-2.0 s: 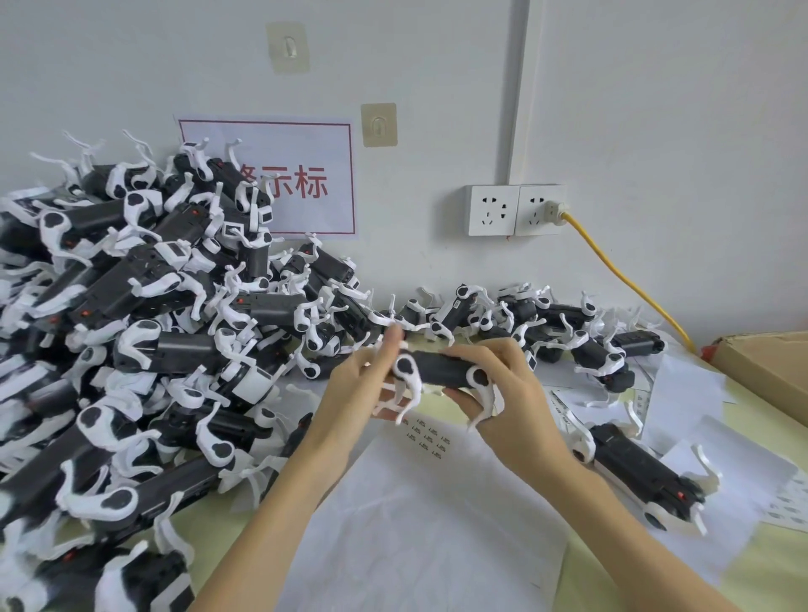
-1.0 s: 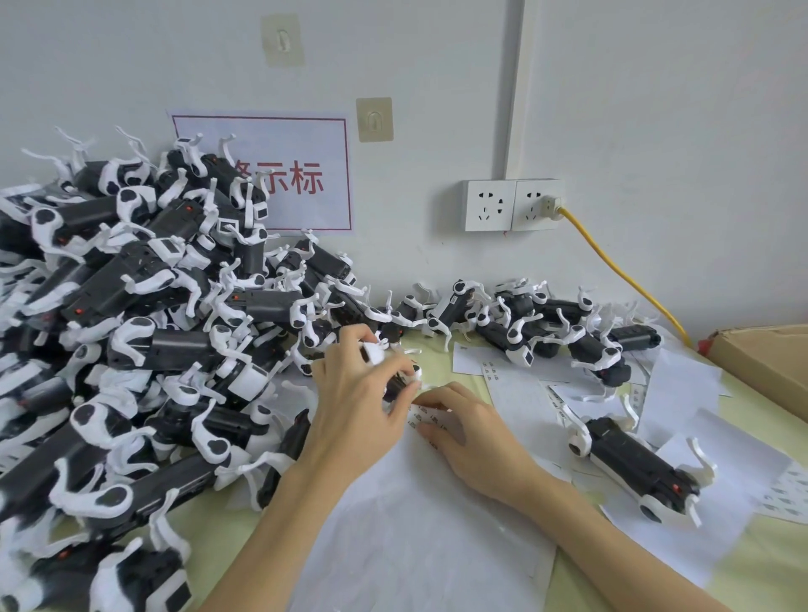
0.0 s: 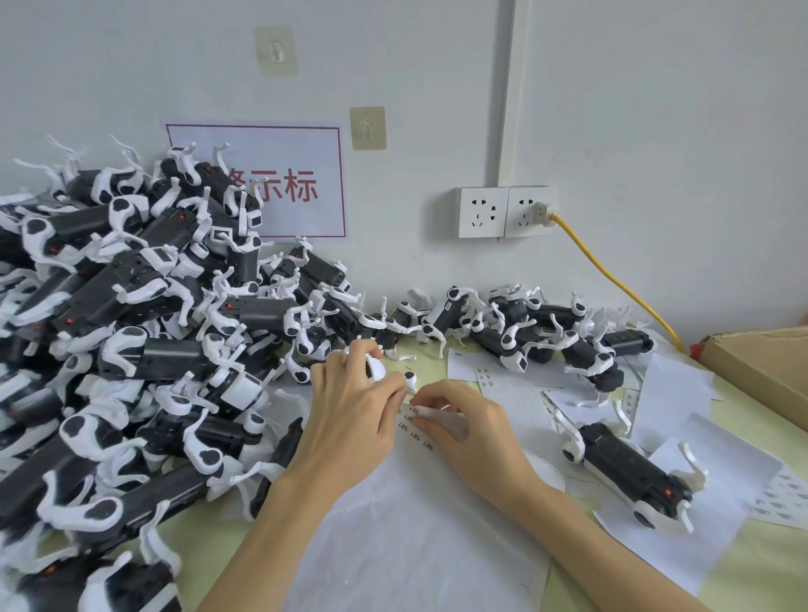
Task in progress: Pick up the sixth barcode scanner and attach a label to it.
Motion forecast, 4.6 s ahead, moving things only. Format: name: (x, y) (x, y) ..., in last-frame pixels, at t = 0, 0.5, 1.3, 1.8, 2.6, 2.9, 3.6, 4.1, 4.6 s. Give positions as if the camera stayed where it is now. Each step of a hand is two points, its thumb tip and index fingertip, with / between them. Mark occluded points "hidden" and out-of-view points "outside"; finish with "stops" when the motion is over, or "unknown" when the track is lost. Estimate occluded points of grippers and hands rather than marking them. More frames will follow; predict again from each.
black and white robot dog toy: (367, 375) (366, 376) (358, 348) (411, 354) (425, 376) (425, 388) stops
white label backing sheet: (419, 520) (417, 522) (415, 539) stops
small printed label sticker: hidden hidden (444, 369) (460, 343) (442, 365) (436, 370) stops
left hand: (393, 387)/(396, 400) (388, 388)/(390, 399) (358, 357)/(349, 305) (425, 362)/(413, 368) (440, 382)/(420, 318) (436, 380)/(424, 321) (438, 381)/(410, 311) (434, 377)/(408, 313) (431, 371)/(405, 312)
right hand: (419, 417)/(415, 403) (421, 416)/(416, 401) (447, 380)/(445, 371) (461, 353)/(459, 343) (452, 363)/(441, 367) (444, 369)/(431, 378) (441, 368)/(434, 375) stops

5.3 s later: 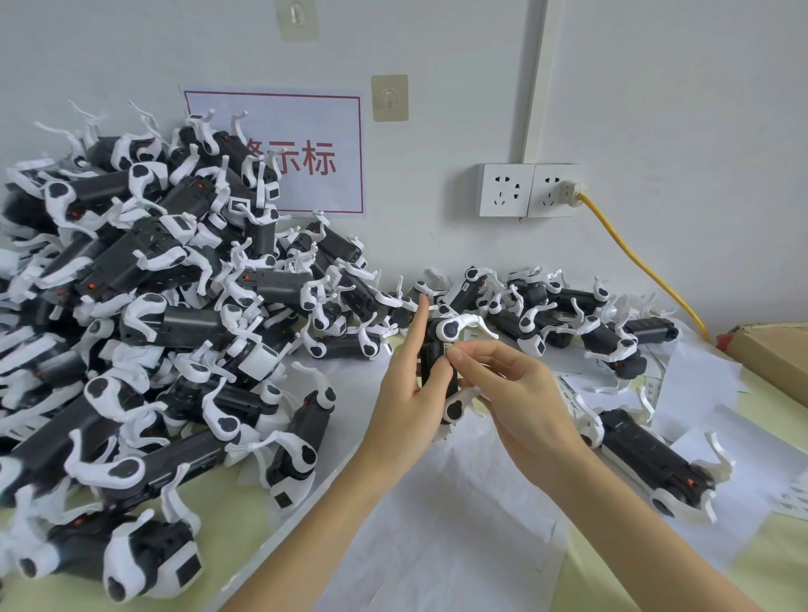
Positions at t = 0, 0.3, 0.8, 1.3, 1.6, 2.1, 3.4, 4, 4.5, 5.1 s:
black and white robot dog toy: (439, 366) (435, 367) (435, 368) (439, 369) (439, 368) (442, 373) (450, 378) (445, 374) (437, 369) (441, 342)
left hand: (443, 353)/(427, 293) (442, 354)/(428, 297) (443, 353)/(424, 297) (444, 351)/(430, 294) (442, 352)/(428, 296) (437, 357)/(448, 309) (450, 359)/(460, 304) (453, 347)/(447, 300) (447, 369)/(444, 301) (437, 348)/(412, 326)
right hand: (455, 355)/(450, 358) (450, 357)/(450, 358) (450, 355)/(454, 354) (452, 349)/(463, 342) (467, 360)/(466, 352) (454, 352)/(450, 343) (468, 355)/(455, 347) (453, 352)/(445, 338) (471, 364)/(453, 357) (472, 345)/(465, 323)

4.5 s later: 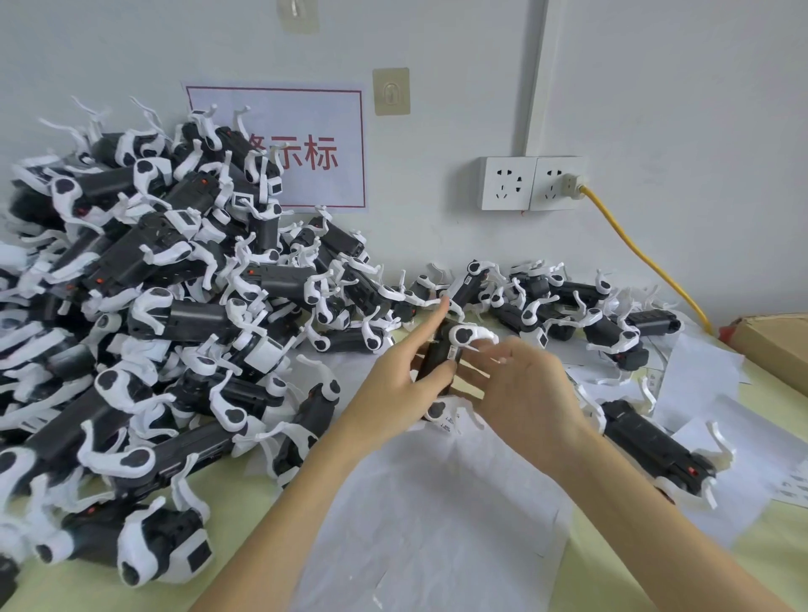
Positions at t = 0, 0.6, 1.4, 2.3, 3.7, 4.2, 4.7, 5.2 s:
black and white robot dog toy: (441, 361) (444, 334) (454, 341) (673, 263) hidden hidden hidden hidden
black and white robot dog toy: (656, 449) (656, 449) (656, 449) (656, 449) (566, 441) (480, 378) (464, 340) (467, 351)
small printed label sticker: (452, 352) (465, 336) hidden hidden hidden hidden hidden hidden
left hand: (451, 361)/(447, 293) (441, 340)/(415, 319) (428, 369)/(421, 310) (378, 306)/(416, 329) (435, 343)/(448, 367) (464, 397)/(445, 344) (444, 353)/(420, 321) (436, 328)/(438, 322)
right hand: (474, 355)/(456, 348) (475, 337)/(468, 316) (470, 363)/(473, 312) (700, 248)/(630, 258) (513, 381)/(520, 393) (505, 319)/(491, 350) (464, 331)/(468, 308) (467, 330)/(455, 310)

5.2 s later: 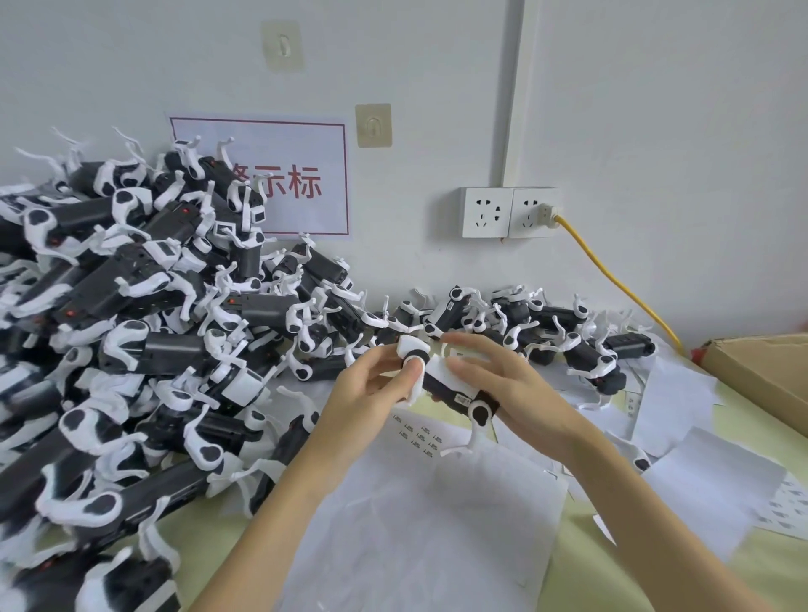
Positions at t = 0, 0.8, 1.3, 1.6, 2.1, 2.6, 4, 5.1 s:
black and white robot dog toy: (448, 382) (566, 282) hidden hidden hidden hidden hidden hidden
black and white robot dog toy: (383, 333) (383, 333) (383, 333) (379, 331) (351, 311) (453, 347) (424, 368) (475, 380)
left hand: (418, 358)/(420, 352) (391, 352)/(403, 359) (398, 392)/(407, 392) (399, 396)/(400, 388) (386, 390)/(393, 375) (400, 371)/(377, 340) (379, 336)/(396, 343) (459, 432)/(444, 347)
right hand: (448, 360)/(436, 339) (606, 283)/(544, 290) (540, 307)/(533, 307) (386, 335)/(397, 318) (365, 306)/(380, 331) (474, 334)/(459, 354) (454, 396)/(440, 332) (499, 348)/(485, 393)

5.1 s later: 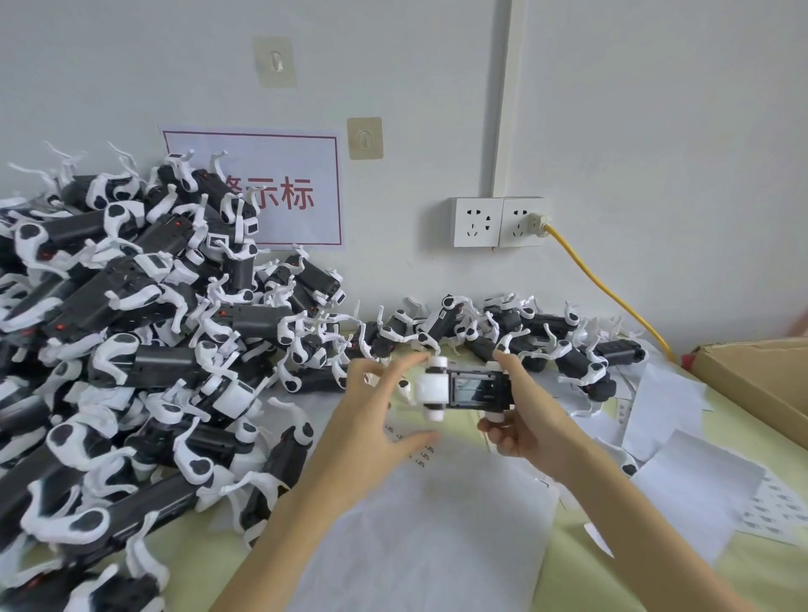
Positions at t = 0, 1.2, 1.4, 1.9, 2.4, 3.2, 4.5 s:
black and white robot dog toy: (465, 389) (446, 371) (443, 376) (396, 390) (382, 383) (361, 376) (360, 388)
white label backing sheet: (423, 525) (423, 525) (423, 525) (423, 525) (423, 525) (404, 534) (407, 534)
left hand: (450, 442)/(433, 356) (439, 386)/(417, 384) (435, 374)/(413, 387) (332, 332)/(374, 354) (361, 335)/(369, 339) (392, 388)/(390, 383) (388, 400)/(383, 406)
right hand: (489, 356)/(476, 401) (465, 372)/(425, 383) (464, 362)/(424, 379) (410, 429)/(419, 362) (412, 391)/(426, 343) (420, 444)/(417, 430) (427, 417)/(412, 408)

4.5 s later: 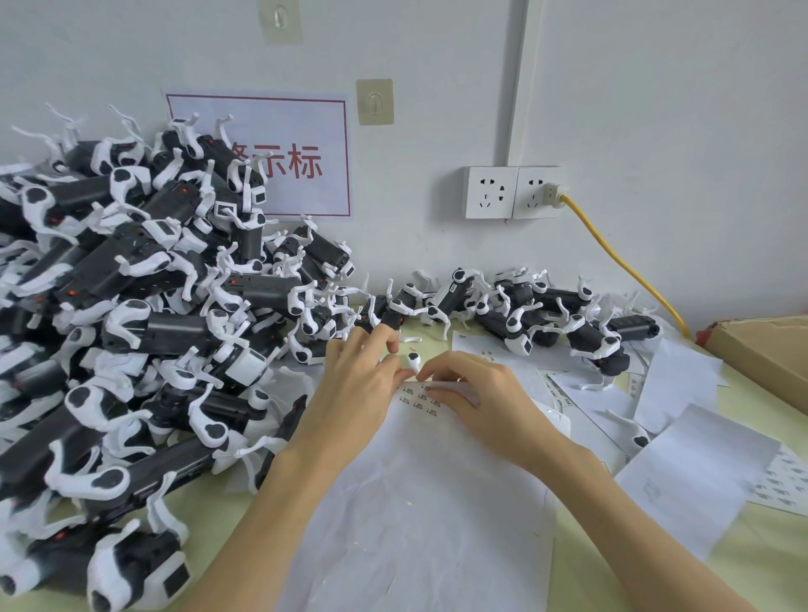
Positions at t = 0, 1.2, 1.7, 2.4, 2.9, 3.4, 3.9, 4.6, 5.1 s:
black and white robot dog toy: (372, 357) (372, 356) (350, 335) (437, 354) (427, 357) (431, 362) stops
small printed label sticker: hidden (424, 385) (451, 336) (474, 310) (446, 337) (442, 343) stops
left hand: (400, 371)/(394, 376) (404, 366)/(387, 376) (368, 326)/(365, 335) (446, 351)/(426, 315) (433, 350)/(419, 292) (435, 366)/(424, 292) (440, 358)/(422, 289) (439, 353)/(421, 292) (435, 359)/(419, 293)
right hand: (439, 388)/(424, 378) (433, 392)/(428, 386) (454, 344)/(451, 338) (482, 315)/(478, 308) (455, 335)/(447, 338) (449, 340)/(436, 354) (445, 344)/(438, 354) (443, 347)/(440, 355) (448, 347)/(443, 359)

